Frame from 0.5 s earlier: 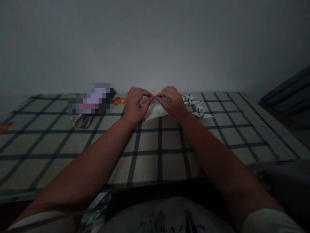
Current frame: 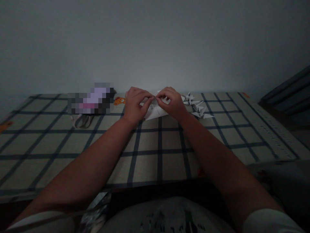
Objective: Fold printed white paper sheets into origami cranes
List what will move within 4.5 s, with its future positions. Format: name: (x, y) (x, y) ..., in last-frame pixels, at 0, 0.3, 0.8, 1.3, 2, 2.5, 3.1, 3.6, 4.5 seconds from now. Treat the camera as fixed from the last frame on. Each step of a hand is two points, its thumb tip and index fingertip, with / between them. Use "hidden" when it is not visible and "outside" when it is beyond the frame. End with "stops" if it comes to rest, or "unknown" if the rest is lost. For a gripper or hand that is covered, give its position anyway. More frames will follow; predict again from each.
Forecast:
printed white paper sheet: (154, 102) (153, 102) (148, 96) (153, 99) (153, 102) (156, 101) (157, 101) (155, 103) (156, 106)
left hand: (154, 99)/(153, 98) (151, 97)/(150, 96) (134, 87)/(132, 89) (149, 95)/(147, 96) (146, 95)/(145, 94) (152, 97)/(151, 97) (157, 101)/(158, 100) (152, 97)/(152, 96) (154, 100)/(154, 101)
right hand: (157, 99)/(157, 101) (157, 99)/(158, 101) (163, 99)/(162, 99) (157, 97)/(157, 95) (157, 99)/(157, 100) (162, 93)/(161, 93) (155, 100)/(157, 89) (160, 96)/(160, 99) (157, 97)/(158, 99)

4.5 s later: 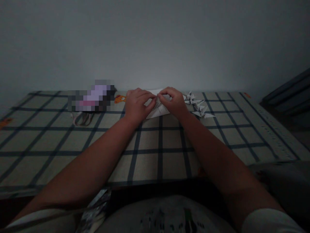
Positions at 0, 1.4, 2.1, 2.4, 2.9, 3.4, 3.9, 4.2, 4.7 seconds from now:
printed white paper sheet: (157, 104) (157, 105) (157, 106) (157, 106) (154, 104) (153, 104) (155, 102) (154, 102) (149, 101)
narrow white paper strip: hidden hidden hidden hidden hidden hidden (167, 87) (169, 88) (184, 84)
left hand: (156, 99)/(155, 99) (158, 99)/(158, 103) (156, 98)/(157, 100) (157, 99)/(156, 103) (154, 98)/(153, 98) (156, 99)/(154, 99) (158, 99)/(154, 103) (157, 99)/(154, 101) (148, 94)/(146, 96)
right hand: (158, 96)/(159, 98) (158, 96)/(162, 100) (158, 95)/(170, 101) (161, 92)/(171, 100) (159, 96)/(168, 101) (161, 95)/(164, 100) (167, 88)/(174, 97) (169, 87)/(177, 96) (183, 80)/(185, 92)

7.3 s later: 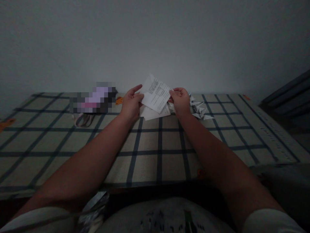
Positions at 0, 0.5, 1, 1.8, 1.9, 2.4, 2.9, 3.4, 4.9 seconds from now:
printed white paper sheet: (155, 94) (150, 95) (151, 91) (154, 93) (155, 93) (156, 91) (153, 91) (154, 99) (158, 103)
left hand: (144, 96)/(141, 86) (140, 94)/(138, 86) (140, 94)/(138, 85) (151, 97)/(138, 82) (150, 97)/(140, 83) (142, 92)/(140, 94) (145, 92)/(137, 85) (155, 103)/(155, 100) (154, 99)/(153, 103)
right hand: (169, 90)/(173, 90) (164, 102)/(157, 96) (161, 98)/(161, 99) (163, 94)/(164, 97) (165, 95)/(166, 97) (167, 94)/(166, 95) (163, 97)/(166, 96) (162, 96)/(163, 96) (164, 94)/(165, 97)

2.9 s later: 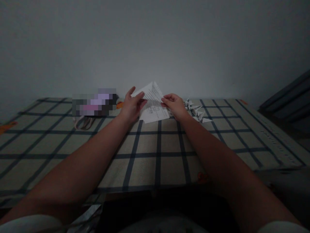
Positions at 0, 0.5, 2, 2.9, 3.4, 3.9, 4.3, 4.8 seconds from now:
printed white paper sheet: (152, 93) (152, 101) (157, 105) (154, 103) (153, 104) (153, 104) (153, 101) (154, 100)
left hand: (144, 93)/(137, 88) (154, 104)/(153, 101) (153, 100)/(152, 104) (144, 94)/(144, 97) (142, 93)/(140, 94) (134, 87)/(139, 92) (153, 100)/(148, 105) (154, 100)/(152, 105)

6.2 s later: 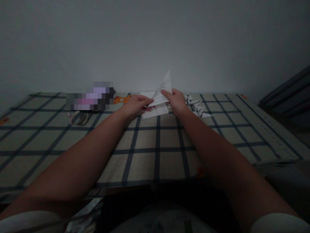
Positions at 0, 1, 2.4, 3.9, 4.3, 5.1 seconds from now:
printed white paper sheet: (162, 93) (153, 101) (150, 90) (159, 105) (154, 95) (151, 96)
left hand: (155, 100)/(153, 105) (153, 97)/(150, 99) (149, 95)/(149, 93) (157, 104)/(155, 106) (154, 98)/(151, 100) (156, 101)/(151, 103)
right hand: (160, 91)/(161, 92) (155, 96)/(157, 99) (159, 93)/(160, 94) (157, 92)/(160, 96) (154, 99)/(158, 104) (155, 95)/(160, 99)

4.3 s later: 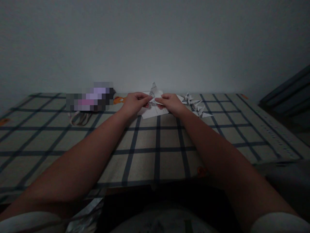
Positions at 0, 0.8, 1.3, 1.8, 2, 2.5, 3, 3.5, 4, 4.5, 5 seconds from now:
printed white paper sheet: (155, 95) (151, 96) (153, 92) (155, 92) (152, 95) (152, 98) (151, 95) (151, 96) (151, 95) (153, 99) (150, 89)
left hand: (154, 97)/(151, 100) (156, 101)/(151, 103) (151, 93)/(151, 96) (149, 92)/(150, 94) (145, 91)/(146, 94) (151, 95)/(148, 100) (151, 94)/(146, 99) (150, 94)/(145, 98) (149, 94)/(143, 93) (147, 89)/(147, 95) (140, 85)/(140, 86)
right hand: (154, 99)/(158, 104) (155, 95)/(160, 99) (156, 94)/(160, 94) (158, 95)/(160, 94) (161, 90)/(159, 91) (158, 92)/(158, 94) (157, 92)/(158, 94) (159, 90)/(161, 93) (156, 92)/(158, 95) (159, 91)/(163, 96) (165, 90)/(169, 87)

